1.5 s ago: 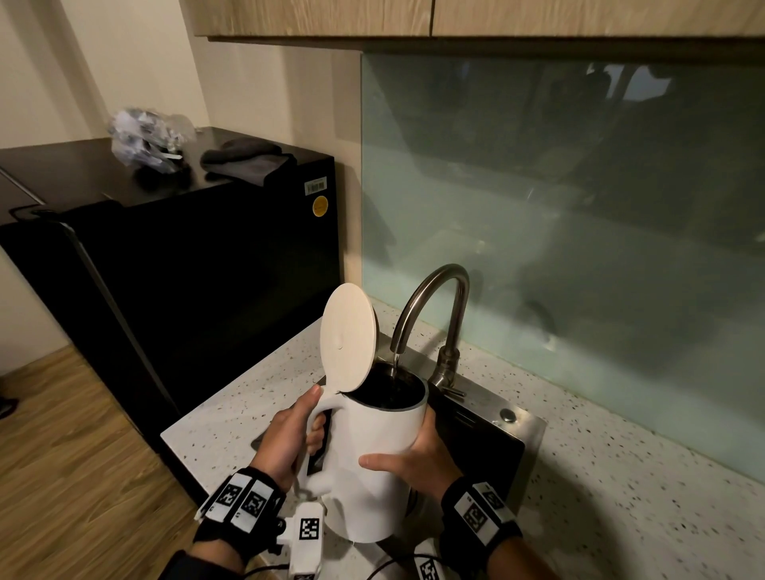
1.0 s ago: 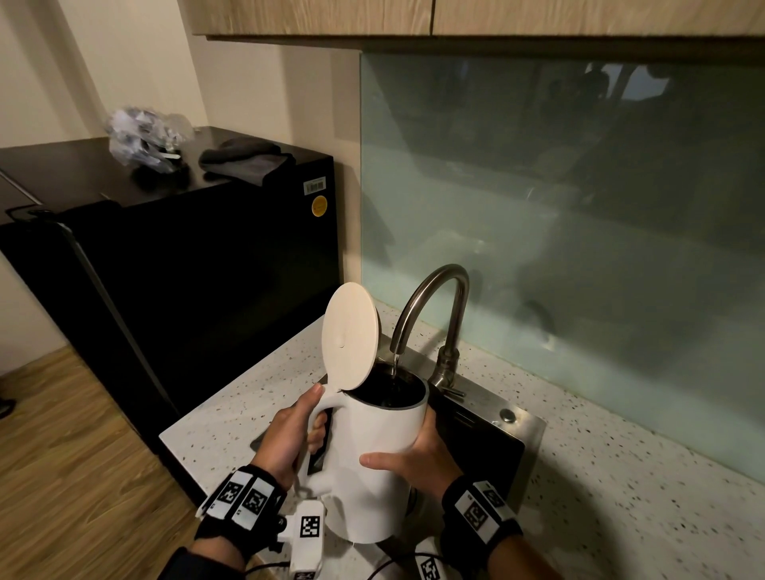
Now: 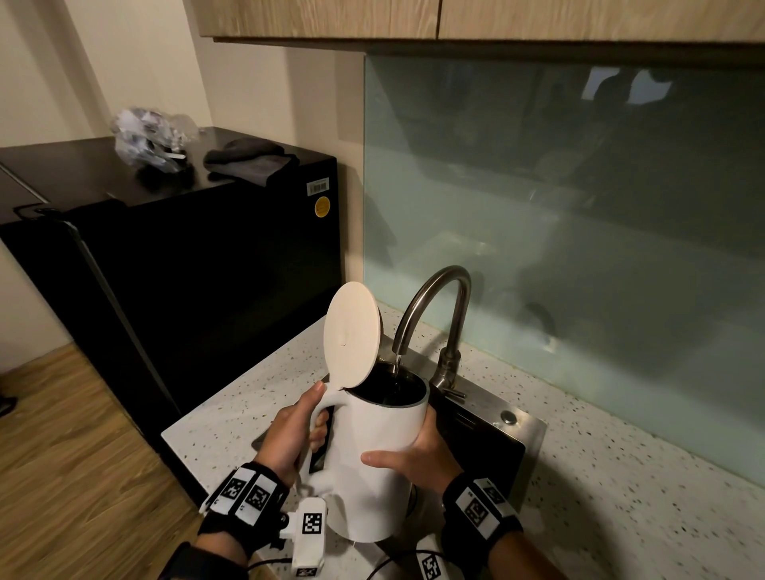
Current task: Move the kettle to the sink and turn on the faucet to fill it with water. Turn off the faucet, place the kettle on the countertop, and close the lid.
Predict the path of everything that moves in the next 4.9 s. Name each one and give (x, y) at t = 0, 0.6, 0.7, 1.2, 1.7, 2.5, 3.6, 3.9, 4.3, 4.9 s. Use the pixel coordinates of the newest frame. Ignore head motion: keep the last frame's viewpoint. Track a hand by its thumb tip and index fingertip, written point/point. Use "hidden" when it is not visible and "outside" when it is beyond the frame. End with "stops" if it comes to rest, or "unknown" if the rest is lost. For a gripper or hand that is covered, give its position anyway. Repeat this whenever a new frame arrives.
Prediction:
white electric kettle with hinged lid: (373, 448) (373, 450) (373, 452) (371, 451) (379, 457) (374, 451) (370, 451) (367, 460) (412, 492) outside
left hand: (324, 387)/(322, 426) (327, 385)/(323, 426) (329, 386)/(323, 426) (323, 389)/(322, 427) (337, 389)/(333, 424) (326, 387)/(330, 424) (309, 406)/(308, 444) (290, 436)/(292, 466) (302, 462)/(315, 481) outside
right hand: (364, 461)/(408, 401) (365, 462)/(408, 402) (368, 464)/(408, 403) (411, 455)/(424, 416) (465, 405)/(468, 394) (467, 396)/(460, 396) (369, 481)/(404, 400) (358, 502)/(397, 405) (396, 558)/(447, 413) outside

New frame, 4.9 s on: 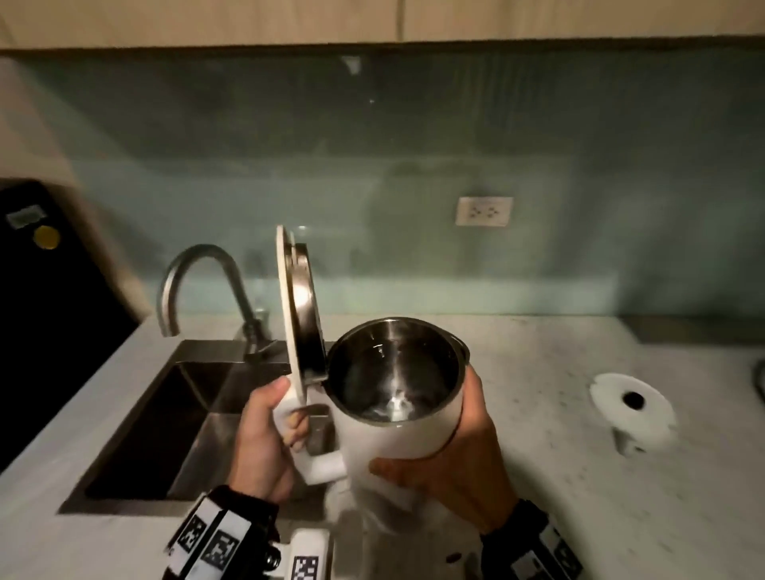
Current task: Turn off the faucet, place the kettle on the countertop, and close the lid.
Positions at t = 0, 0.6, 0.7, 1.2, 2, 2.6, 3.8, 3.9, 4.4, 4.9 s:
white electric kettle with hinged lid: (393, 426) (669, 458) (681, 452) (674, 380) (653, 369) (643, 372) (689, 365) (691, 365) (691, 377) (679, 377)
left hand: (293, 389)/(292, 416) (608, 387)/(624, 424) (623, 380)/(638, 416) (638, 323)/(642, 346) (627, 313)/(618, 337) (617, 329)/(611, 356) (764, 317)/(722, 294) outside/(741, 281) outside (735, 342)/(715, 331)
right hand: (375, 475)/(430, 352) (726, 508)/outside (741, 496)/outside (704, 396)/(754, 333) (680, 374)/(734, 319) (685, 384)/(700, 326) (694, 404)/(706, 386) (708, 409)/(710, 383) outside outside

